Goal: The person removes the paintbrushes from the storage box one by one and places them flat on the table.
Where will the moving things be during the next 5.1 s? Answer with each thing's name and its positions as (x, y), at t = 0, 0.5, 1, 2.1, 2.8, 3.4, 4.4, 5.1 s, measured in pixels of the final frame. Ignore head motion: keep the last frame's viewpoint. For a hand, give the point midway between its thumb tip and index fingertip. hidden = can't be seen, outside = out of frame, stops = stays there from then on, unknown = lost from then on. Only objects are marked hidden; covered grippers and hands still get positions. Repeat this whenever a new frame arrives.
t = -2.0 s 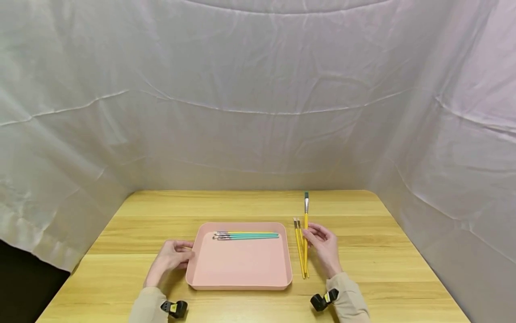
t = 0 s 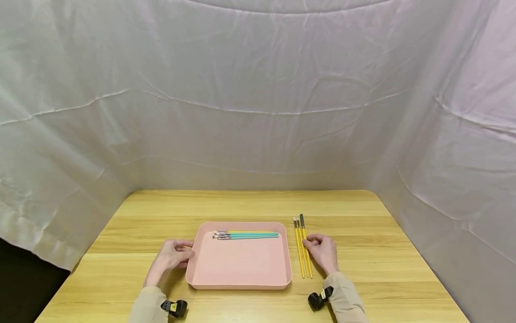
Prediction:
right hand: (306, 239) (306, 240) (307, 239) (281, 222) (253, 227) (244, 233) (244, 238) (243, 239)

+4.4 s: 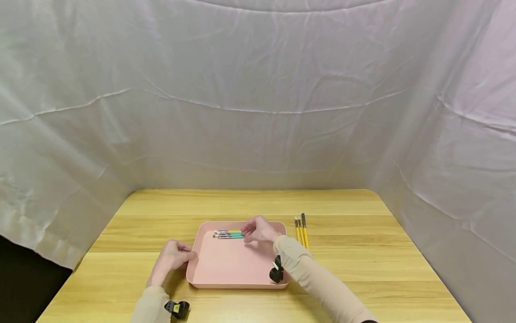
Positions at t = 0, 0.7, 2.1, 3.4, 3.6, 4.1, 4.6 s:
teal paintbrush with dark tip: (246, 238) (246, 239) (249, 242) (251, 239) (252, 239) (254, 240) (260, 238)
right hand: (245, 237) (244, 239) (248, 241) (244, 236) (244, 235) (247, 230) (255, 226)

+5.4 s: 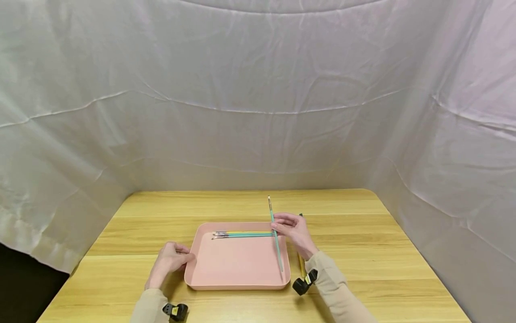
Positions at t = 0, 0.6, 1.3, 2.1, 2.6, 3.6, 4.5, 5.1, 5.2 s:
teal paintbrush with dark tip: (276, 236) (293, 239) (310, 244) (310, 246) stops
right hand: (274, 221) (293, 222) (309, 230) (309, 233) (308, 234) (308, 234) (280, 230) (261, 226) (259, 226)

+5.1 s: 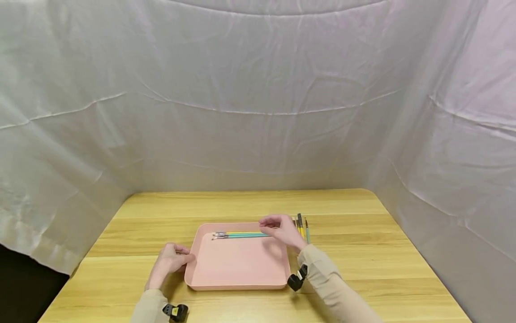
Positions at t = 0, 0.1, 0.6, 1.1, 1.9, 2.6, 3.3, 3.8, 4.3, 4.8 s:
right hand: (261, 226) (259, 226) (248, 230) (245, 233) (245, 236) (245, 237) (247, 243) (249, 244) (250, 241) (250, 239)

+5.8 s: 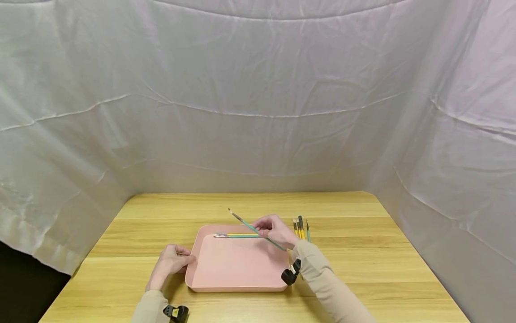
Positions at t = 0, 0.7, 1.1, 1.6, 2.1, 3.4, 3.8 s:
teal paintbrush with light tip: (259, 232) (268, 227) (277, 227) (291, 232) (305, 236) (315, 244) (315, 246)
right hand: (257, 231) (266, 224) (277, 222) (291, 223) (304, 227) (315, 238) (315, 240)

